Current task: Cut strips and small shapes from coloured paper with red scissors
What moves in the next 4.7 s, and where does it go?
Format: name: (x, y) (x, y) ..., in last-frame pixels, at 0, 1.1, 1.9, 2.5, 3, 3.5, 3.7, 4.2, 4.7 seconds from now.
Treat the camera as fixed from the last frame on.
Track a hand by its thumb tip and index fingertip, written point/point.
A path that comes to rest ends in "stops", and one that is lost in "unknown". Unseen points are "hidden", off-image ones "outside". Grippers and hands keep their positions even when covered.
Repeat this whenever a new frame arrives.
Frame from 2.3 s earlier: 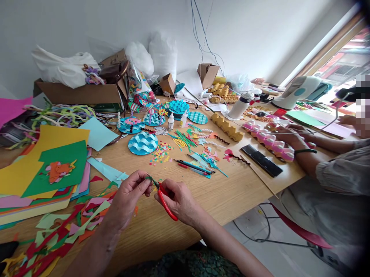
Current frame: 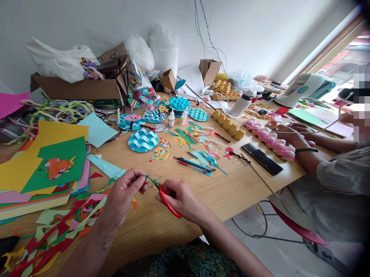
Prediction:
red-handled scissors: (165, 195) (164, 174) (162, 191) (163, 191) (163, 191) (163, 192) (165, 192) (165, 174) (161, 174)
small green paper piece: (147, 177) (155, 179) (145, 174) (147, 175) (145, 176) (144, 176) (143, 176) (153, 179) (153, 178)
left hand: (147, 176)/(146, 179) (157, 182)/(155, 185) (145, 176)/(145, 177) (145, 177)/(147, 177) (145, 177)/(145, 177) (144, 176)/(143, 178) (143, 176)/(142, 177) (154, 178)/(152, 179) (153, 178)/(152, 182)
right hand: (156, 197)/(166, 200) (157, 179)/(160, 175) (153, 193)/(163, 193) (154, 194)/(166, 195) (155, 194)/(168, 196) (156, 195)/(168, 198) (157, 195)/(166, 196) (151, 181)/(158, 176) (155, 179)/(159, 176)

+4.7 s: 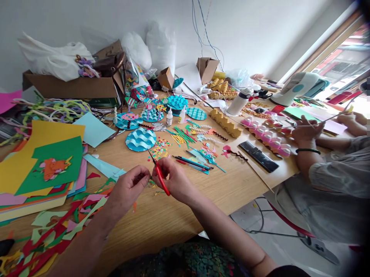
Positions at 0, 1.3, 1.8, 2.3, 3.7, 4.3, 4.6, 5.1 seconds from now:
red-handled scissors: (160, 173) (181, 153) (182, 153) (178, 156) (169, 168) (167, 169) (165, 184) (164, 188)
left hand: (151, 177)/(150, 181) (154, 153)/(154, 156) (142, 179)/(150, 179) (150, 178)/(154, 180) (157, 170)/(154, 171) (157, 175)/(156, 179) (151, 171)/(150, 171) (153, 170)/(152, 170)
right hand: (153, 178)/(158, 175) (180, 153)/(182, 152) (179, 154)/(182, 153) (175, 157)/(177, 155) (156, 174)/(162, 171) (156, 174)/(163, 170) (158, 183)/(165, 184) (156, 187)/(166, 188)

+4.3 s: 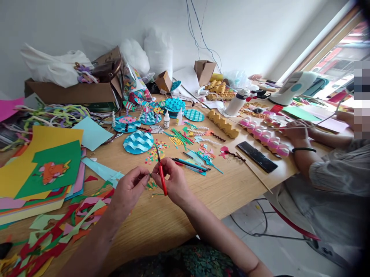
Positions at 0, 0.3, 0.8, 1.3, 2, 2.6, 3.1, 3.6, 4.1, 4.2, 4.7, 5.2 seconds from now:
red-handled scissors: (161, 171) (160, 185) (158, 189) (158, 189) (159, 190) (160, 191) (161, 191) (158, 191) (159, 191) (159, 191) (159, 191) (160, 177)
small green paper piece: (151, 175) (145, 172) (145, 171) (145, 171) (144, 172) (143, 173) (142, 174) (143, 175) (143, 175) (143, 175) (142, 176) (150, 180)
left hand: (152, 177)/(151, 181) (145, 173)/(144, 173) (146, 171)/(145, 172) (147, 172)/(148, 173) (145, 172)/(144, 172) (145, 172)/(142, 172) (145, 174)/(142, 173) (148, 176)/(143, 174) (147, 175)/(143, 175) (147, 175)/(143, 174) (145, 175)/(141, 175) (150, 181)/(148, 183)
right hand: (151, 175)/(157, 172) (152, 185)/(159, 185) (150, 189)/(160, 189) (152, 188)/(162, 190) (151, 190)/(163, 192) (152, 192)/(164, 194) (152, 191)/(162, 194) (154, 190)/(160, 192) (154, 191)/(162, 193) (155, 191)/(162, 193) (154, 193)/(163, 194) (156, 182)/(156, 179)

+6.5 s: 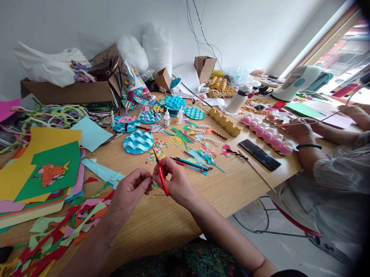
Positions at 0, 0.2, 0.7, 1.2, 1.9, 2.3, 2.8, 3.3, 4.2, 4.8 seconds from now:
red-handled scissors: (161, 172) (160, 177) (157, 190) (157, 192) (159, 192) (159, 192) (161, 192) (167, 181) (162, 168) (168, 161)
small green paper piece: (151, 177) (148, 175) (143, 172) (143, 174) (142, 175) (142, 175) (141, 177) (143, 177) (150, 176) (143, 172)
left hand: (154, 178)/(154, 182) (150, 175)/(148, 177) (143, 173)/(143, 173) (145, 175)/(145, 175) (144, 176)/(144, 176) (143, 176)/(143, 176) (143, 177)/(142, 177) (144, 176)/(143, 177) (148, 177)/(149, 179) (144, 173)/(142, 174)
right hand: (154, 177)/(158, 174) (153, 180)/(159, 178) (148, 190)/(157, 191) (149, 192)/(160, 194) (151, 193)/(163, 195) (152, 194)/(164, 195) (154, 196)/(166, 197) (153, 192)/(161, 185) (149, 176)/(156, 170) (162, 163)/(164, 161)

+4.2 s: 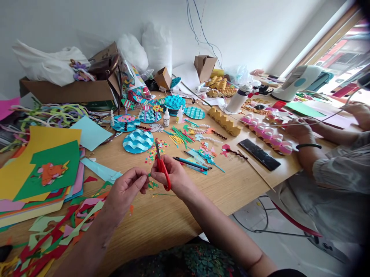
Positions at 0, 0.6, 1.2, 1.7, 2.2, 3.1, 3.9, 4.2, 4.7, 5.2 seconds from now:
red-handled scissors: (162, 167) (167, 160) (176, 153) stops
small green paper piece: (149, 175) (143, 172) hidden hidden hidden hidden hidden hidden hidden hidden
left hand: (148, 176)/(148, 179) (144, 172)/(142, 174) (148, 159)/(150, 162) (147, 163)/(150, 165) (149, 163)/(151, 164) (150, 162)/(150, 165) (150, 163)/(151, 165) (148, 163)/(149, 166) (143, 172)/(151, 170) (135, 183)/(144, 178)
right hand: (149, 176)/(156, 169) (161, 163)/(164, 160) (173, 154)/(174, 152) stops

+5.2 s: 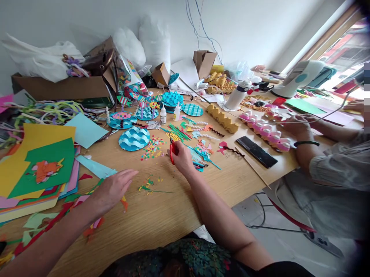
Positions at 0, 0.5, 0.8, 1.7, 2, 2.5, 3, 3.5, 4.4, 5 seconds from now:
red-handled scissors: (172, 151) (182, 144) (184, 142) (184, 143) (173, 148) (177, 180) (179, 180) (186, 171) stops
left hand: (129, 181)/(139, 175) (154, 190)/(160, 179) (158, 177)/(161, 166) (171, 186)/(178, 174) (156, 191)/(165, 187) (154, 188)/(152, 190) (135, 167)/(150, 161) (137, 176)/(149, 164) (137, 180)/(145, 166) (141, 185)/(144, 166)
right hand: (169, 151)/(171, 150) (176, 144)/(179, 144) (178, 142)/(180, 143) (178, 142)/(180, 142) (170, 150)/(171, 149) (181, 181)/(181, 181) (180, 177)/(181, 179) (152, 165)/(151, 168) (149, 167)/(149, 171) (146, 166)/(144, 169)

